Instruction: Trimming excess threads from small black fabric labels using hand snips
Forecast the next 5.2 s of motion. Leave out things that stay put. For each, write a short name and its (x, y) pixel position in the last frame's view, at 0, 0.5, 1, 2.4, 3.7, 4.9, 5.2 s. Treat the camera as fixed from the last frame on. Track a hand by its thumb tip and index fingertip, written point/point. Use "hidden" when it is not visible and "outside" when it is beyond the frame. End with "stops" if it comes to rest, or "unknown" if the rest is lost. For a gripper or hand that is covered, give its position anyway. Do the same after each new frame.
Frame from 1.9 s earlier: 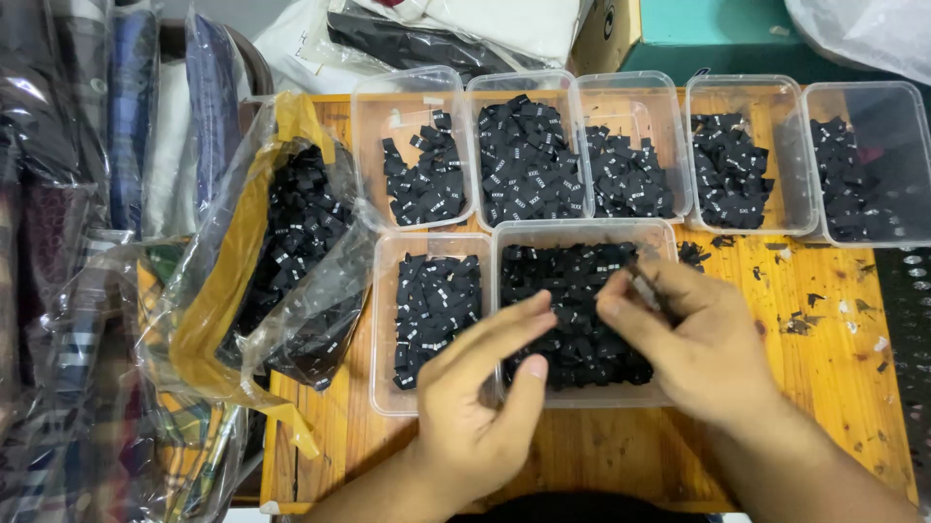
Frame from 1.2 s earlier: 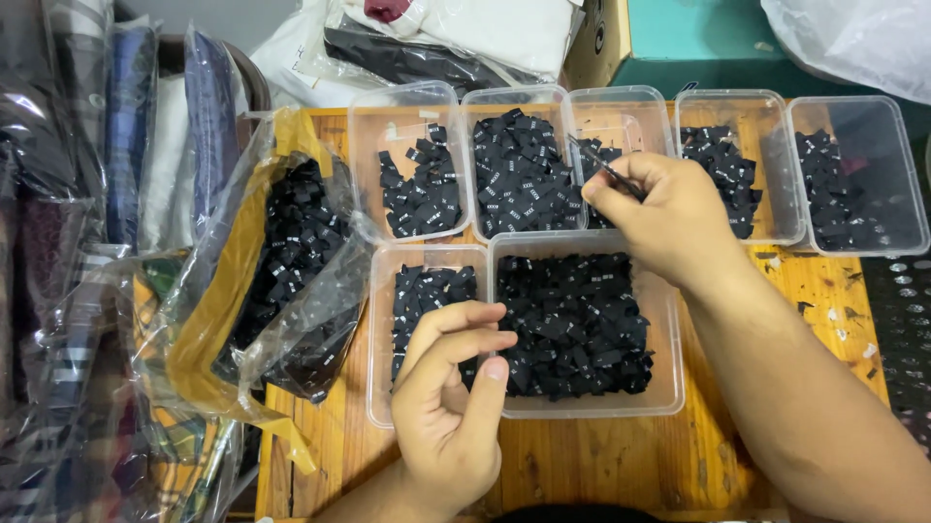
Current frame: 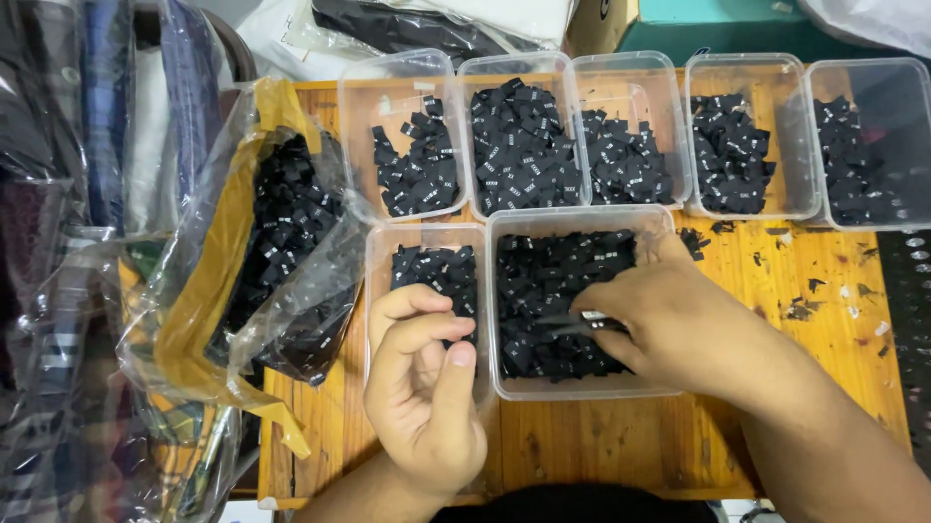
black thread snips: (582, 321) (557, 327) (629, 272) (571, 334) (571, 346) stops
small black fabric label: hidden hidden (567, 313) (518, 323) (510, 329) stops
left hand: (457, 348)/(467, 332) (448, 350)/(458, 338) (533, 346)/(548, 336) (509, 336)/(506, 318) (502, 340)/(502, 336) stops
right hand: (597, 335)/(583, 319) (575, 336)/(574, 338) (591, 313)/(584, 313) (593, 349)/(576, 333) (568, 362)/(562, 331) (566, 368)/(562, 332) (566, 371)/(562, 332)

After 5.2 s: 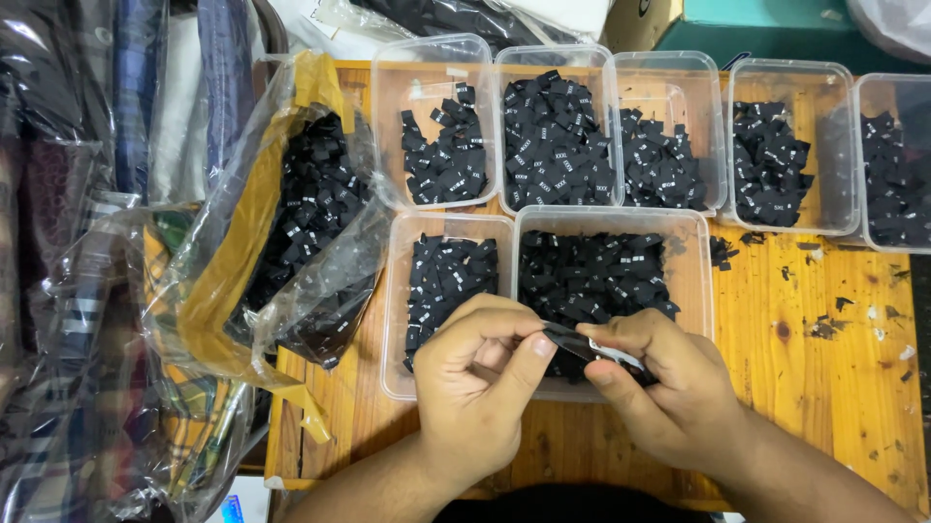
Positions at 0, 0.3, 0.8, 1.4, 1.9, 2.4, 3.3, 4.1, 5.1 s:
black thread snips: (599, 350) (601, 351) (618, 342) (603, 349) (610, 348) (606, 351) (609, 348) (609, 351) (616, 346)
small black fabric label: (550, 328) (552, 329) (562, 330) (553, 329) (558, 331) (557, 334) (560, 333) (562, 338) (568, 334)
left hand: (544, 337)/(543, 333) (546, 336)/(548, 336) (547, 338)/(550, 334) (545, 339)/(546, 331) (546, 340)/(550, 336) (549, 341)/(553, 337) (553, 341)/(554, 345) (558, 346)/(558, 342) (559, 341)/(563, 338)
right hand: (597, 373)/(593, 333) (596, 372)/(592, 334) (624, 356)/(606, 328) (599, 368)/(594, 332) (608, 366)/(596, 332) (606, 368)/(593, 333) (606, 365)/(598, 329) (609, 366)/(594, 331) (617, 357)/(598, 326)

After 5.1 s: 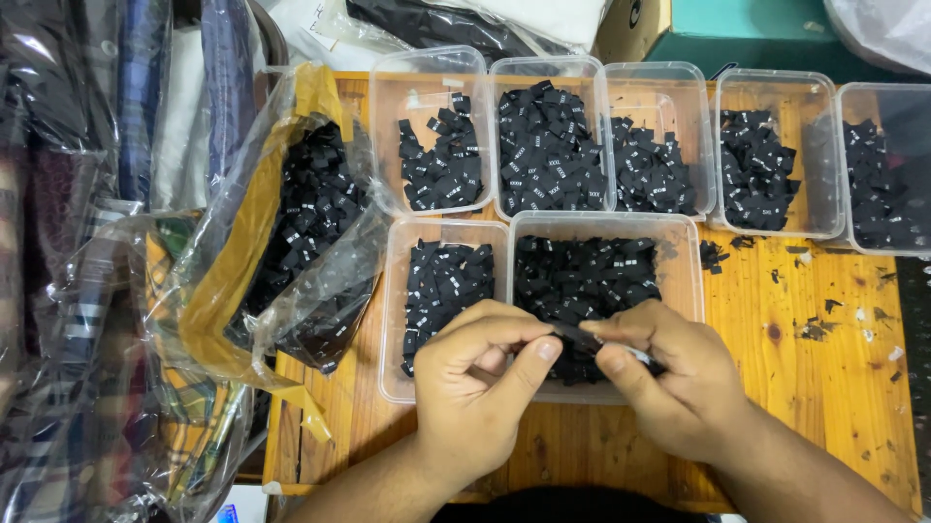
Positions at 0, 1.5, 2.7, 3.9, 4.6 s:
black thread snips: (608, 346) (633, 341) (584, 351) (685, 262) (593, 305)
small black fabric label: (560, 333) (587, 356) (552, 336) hidden hidden
left hand: (551, 340)/(555, 337) (579, 358)/(583, 348) (546, 345)/(528, 343) (477, 326)/(472, 301) (490, 294)/(492, 277)
right hand: (609, 357)/(590, 327) (602, 352)/(592, 350) (591, 369)/(572, 359) (648, 289)/(646, 259) (602, 321)/(599, 301)

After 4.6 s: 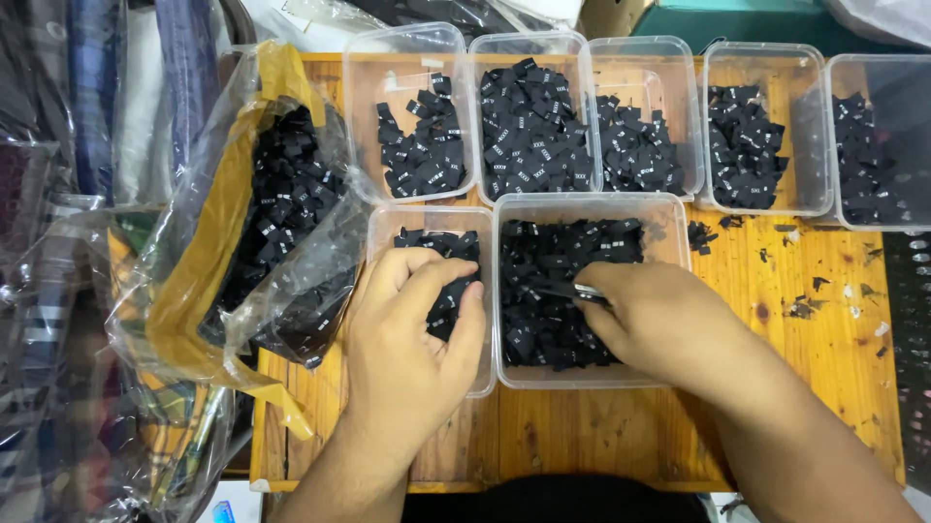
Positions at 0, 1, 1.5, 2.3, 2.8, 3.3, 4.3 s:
black thread snips: (579, 292) (601, 308) (635, 293) (579, 309) (562, 322) (561, 328) (556, 328)
small black fabric label: hidden (563, 326) (562, 319) (526, 307) (525, 310) (528, 319) (525, 318)
left hand: (469, 285)/(471, 268) (570, 336)/(561, 317) (549, 329)/(547, 343) (512, 313)/(516, 321) (512, 319)/(519, 312) (521, 324)/(528, 325) (519, 326)/(529, 334)
right hand: (589, 308)/(585, 287) (584, 322)/(589, 346) (598, 323)/(579, 311) (600, 322)/(561, 329) (571, 342)/(560, 338) (568, 349)/(558, 341) (565, 349)/(549, 338)

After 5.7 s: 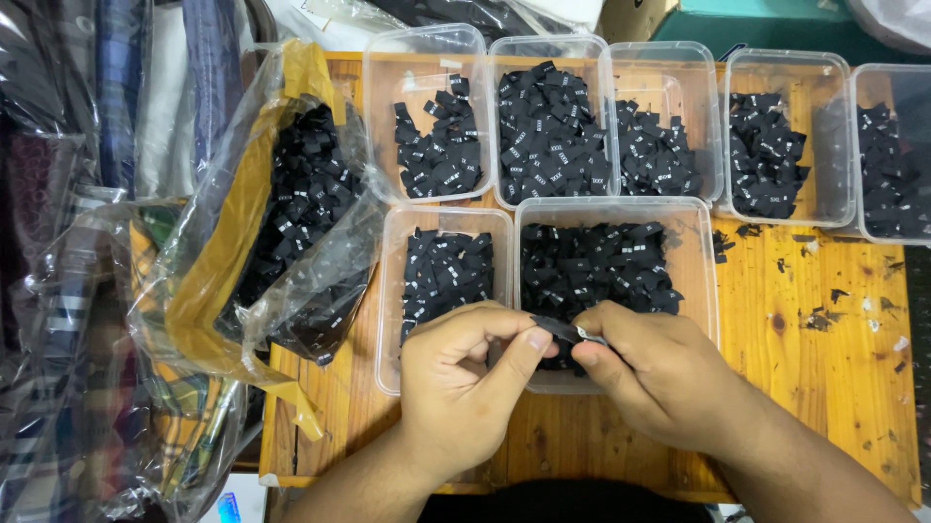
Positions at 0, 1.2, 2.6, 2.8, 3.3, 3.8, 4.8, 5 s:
black thread snips: (579, 334) (578, 330) (670, 319) (655, 335) (658, 297) (633, 306) (587, 338) (580, 340)
small black fabric label: (547, 327) (546, 320) (602, 333) (592, 346) (614, 324) (586, 346) (553, 330) (551, 334)
left hand: (542, 330)/(548, 343) (538, 331)/(539, 323) (569, 385)/(597, 316) (573, 372)/(582, 304) (562, 339)/(566, 304) (583, 353)/(582, 330) (542, 337)/(544, 326) (542, 341)/(542, 333)
right hand: (582, 355)/(575, 345) (584, 352)/(571, 338) (619, 345)/(624, 352) (605, 348)/(611, 352) (626, 318)/(637, 337) (605, 330)/(614, 349) (593, 365)/(582, 354) (589, 368)/(576, 351)

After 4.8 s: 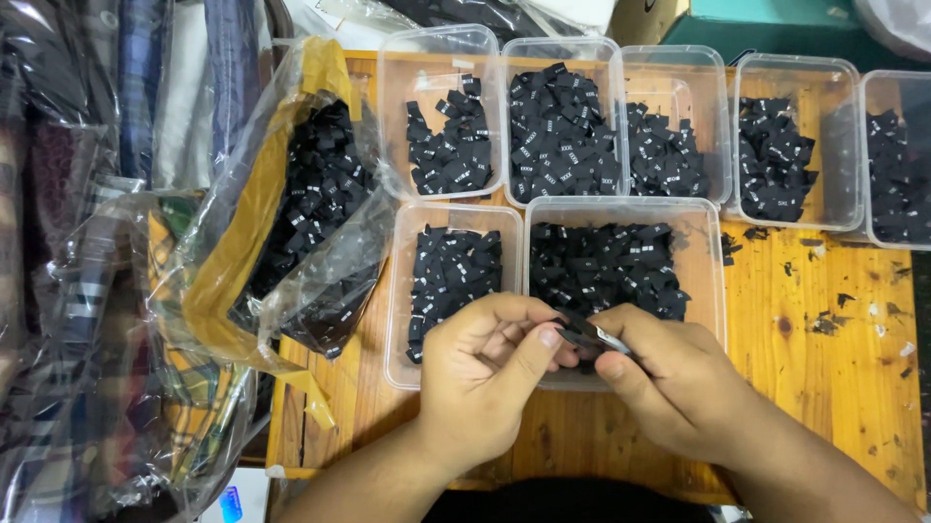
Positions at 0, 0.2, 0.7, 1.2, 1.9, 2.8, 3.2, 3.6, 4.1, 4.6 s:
black thread snips: (596, 336) (590, 337) (589, 341) (589, 341) (591, 343) (588, 341) (588, 341) (589, 342) (592, 325) (606, 294)
small black fabric label: (564, 325) (563, 330) (561, 333) (563, 333) (562, 335) (561, 333) (560, 333) (561, 335) (570, 324) (556, 307)
left hand: (554, 333)/(556, 322) (554, 336)/(554, 329) (554, 337)/(554, 333) (555, 337)/(556, 333) (560, 340)/(559, 336) (558, 336)/(564, 341) (558, 336)/(560, 340) (558, 338)/(560, 346) (554, 335)/(554, 327) (551, 328)/(556, 291)
right hand: (603, 362)/(591, 352) (599, 365)/(585, 348) (594, 364)/(582, 351) (596, 364)/(580, 351) (596, 367)/(579, 350) (593, 366)/(575, 352) (594, 365)/(581, 352) (596, 364)/(586, 352) (607, 344)/(598, 344) (627, 314)/(615, 334)

